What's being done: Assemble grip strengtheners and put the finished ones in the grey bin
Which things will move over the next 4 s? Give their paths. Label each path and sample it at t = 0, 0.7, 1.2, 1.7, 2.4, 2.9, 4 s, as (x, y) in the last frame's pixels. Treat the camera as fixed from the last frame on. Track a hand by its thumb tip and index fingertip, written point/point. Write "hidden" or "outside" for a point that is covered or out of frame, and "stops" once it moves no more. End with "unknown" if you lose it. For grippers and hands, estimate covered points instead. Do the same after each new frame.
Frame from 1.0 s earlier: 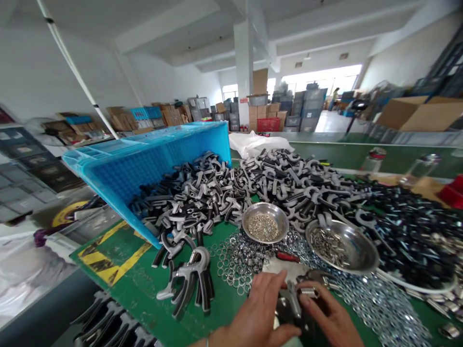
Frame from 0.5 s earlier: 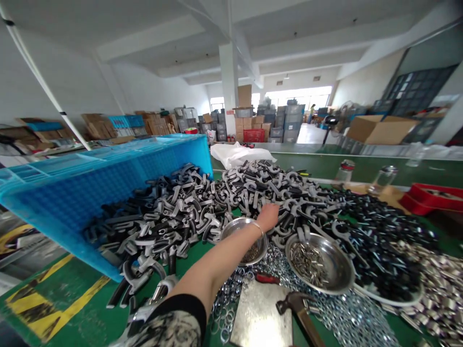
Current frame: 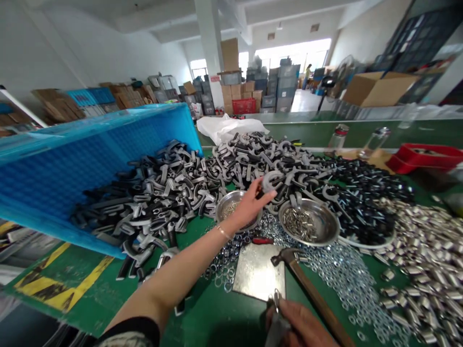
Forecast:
grey and black grip strengthener with spring: (276, 326) (262, 312) (270, 311) (267, 309) (266, 281) (265, 282) (262, 275)
grey forked grip handle: (271, 182) (246, 290) (254, 289) (255, 293) hidden hidden hidden
left hand: (272, 192)/(270, 178) (250, 291)/(252, 297) (257, 292)/(259, 302) (259, 301)/(257, 293) (266, 275)/(254, 264) (296, 223)/(296, 226) (248, 266)/(247, 271)
right hand: (282, 293)/(271, 319) (258, 303)/(264, 316) (268, 299)/(274, 310) (267, 305)/(271, 317) (297, 237)/(295, 237) (305, 227)/(305, 225) (272, 256)/(274, 258)

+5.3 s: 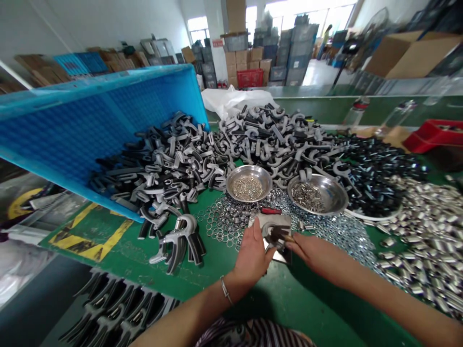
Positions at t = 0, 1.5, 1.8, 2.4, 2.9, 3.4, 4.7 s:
claw hammer with wooden handle: (300, 247) (341, 263) stops
red-handled screwdriver: (271, 211) (286, 217) (272, 212) hidden hidden hidden (282, 205)
left hand: (274, 247)/(259, 219) (268, 243)/(262, 227) (268, 243)/(262, 228) (243, 187)/(244, 189) (243, 182)/(243, 183) (270, 231)/(268, 233) (267, 234)/(263, 235)
right hand: (288, 244)/(292, 251) (278, 218)/(280, 222) (266, 218)/(269, 220) (271, 193)/(272, 194) (251, 189)/(253, 189) (247, 186)/(248, 181) (284, 244)/(285, 247)

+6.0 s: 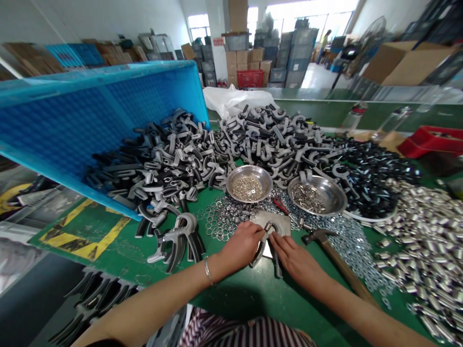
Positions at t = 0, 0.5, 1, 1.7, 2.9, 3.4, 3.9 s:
grey and black grip strengthener with spring: (268, 241) (268, 243) (268, 243) (270, 242) (270, 243) (260, 253) (179, 239)
stack of grey and black grip strengtheners: (182, 236) (182, 236) (182, 236) (182, 236) (182, 236) (182, 236) (167, 255)
claw hammer with wooden handle: (340, 263) (335, 256) (332, 256) (313, 255) (295, 235) (308, 240) (323, 245)
right hand: (283, 251)/(269, 238) (341, 270)/(343, 263) (316, 268)/(310, 272) (314, 256)/(307, 271) (301, 236)/(302, 242) unknown

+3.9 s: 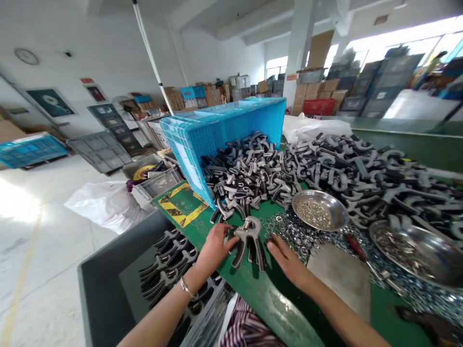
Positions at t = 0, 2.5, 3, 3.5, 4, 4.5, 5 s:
stack of grey and black grip strengtheners: (250, 246) (128, 257) (144, 257) (144, 253) hidden hidden hidden
grey hooked grip handle: (224, 238) (224, 238) (224, 238) (224, 238) (224, 238) (247, 232) (292, 242)
claw hammer with wooden handle: (438, 330) (438, 330) (438, 330) (438, 330) (438, 330) outside outside
left hand: (237, 236)/(233, 233) (125, 259)/(120, 262) (150, 249)/(149, 249) (151, 243)/(150, 241) (203, 236)/(215, 233) (242, 231)/(245, 230) unknown
right hand: (274, 246)/(269, 236) (195, 259)/(188, 259) unknown

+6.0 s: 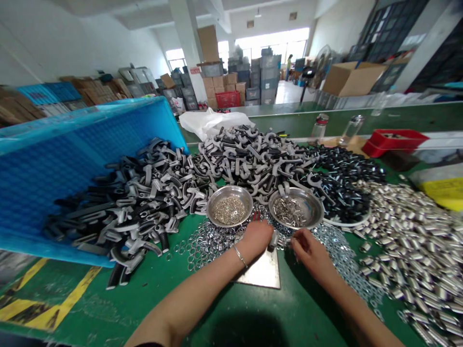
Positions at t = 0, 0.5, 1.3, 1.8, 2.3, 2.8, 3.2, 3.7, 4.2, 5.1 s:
grey hooked grip handle: (273, 239) (265, 237) (251, 255) (231, 262) (241, 243) (246, 250) (233, 248) (246, 253) (234, 269) (232, 263)
steel coil spring: (291, 245) (283, 245) (270, 259) (269, 258) (264, 260) (262, 259) (262, 259) (259, 264) (249, 269) (250, 274)
left hand: (266, 231)/(268, 233) (258, 228)/(260, 230) (250, 245)/(255, 243) (229, 254)/(239, 248) (231, 244)/(240, 240) (240, 244)/(244, 242) (222, 248)/(230, 239) (242, 248)/(246, 246) (249, 270)/(248, 271) (234, 274)/(234, 253)
right hand: (291, 239)/(294, 241) (290, 240)/(286, 238) (277, 249)/(274, 251) (275, 249)/(272, 252) (269, 252)/(268, 254) (266, 253)/(267, 254) (266, 253)/(266, 254) (264, 256)/(265, 257) (253, 260)/(255, 270) (256, 268)/(256, 263)

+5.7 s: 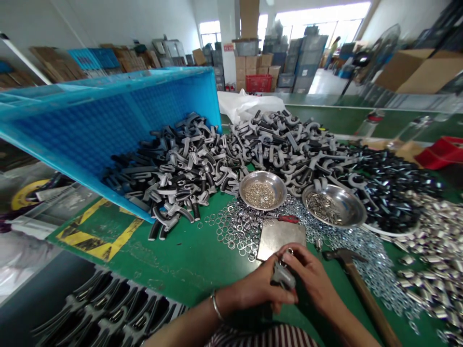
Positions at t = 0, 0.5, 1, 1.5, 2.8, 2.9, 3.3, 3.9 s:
grey hooked grip handle: (283, 278) (245, 238) (266, 238) (264, 240) (266, 244) (269, 247) (275, 255) (270, 246)
steel coil spring: (285, 258) (281, 252) (277, 247) (274, 247) (274, 247) (276, 251) (281, 261) (279, 252)
adjusting screw with black knob: hidden hidden hidden hidden (297, 255) (297, 257) (291, 264) hidden
left hand: (295, 297)/(292, 270) (256, 232)/(255, 239) (272, 234)/(273, 237) (274, 234)/(273, 236) (271, 232)/(277, 243) (271, 236)/(279, 247) (270, 240)/(284, 255) (279, 243)/(277, 248)
right hand: (284, 253)/(280, 254) (274, 229)/(274, 232) (282, 242)/(275, 246) (277, 259)/(269, 243) (307, 263)/(306, 256) (305, 268)/(304, 261) (295, 276)/(294, 266) (284, 248)/(278, 282)

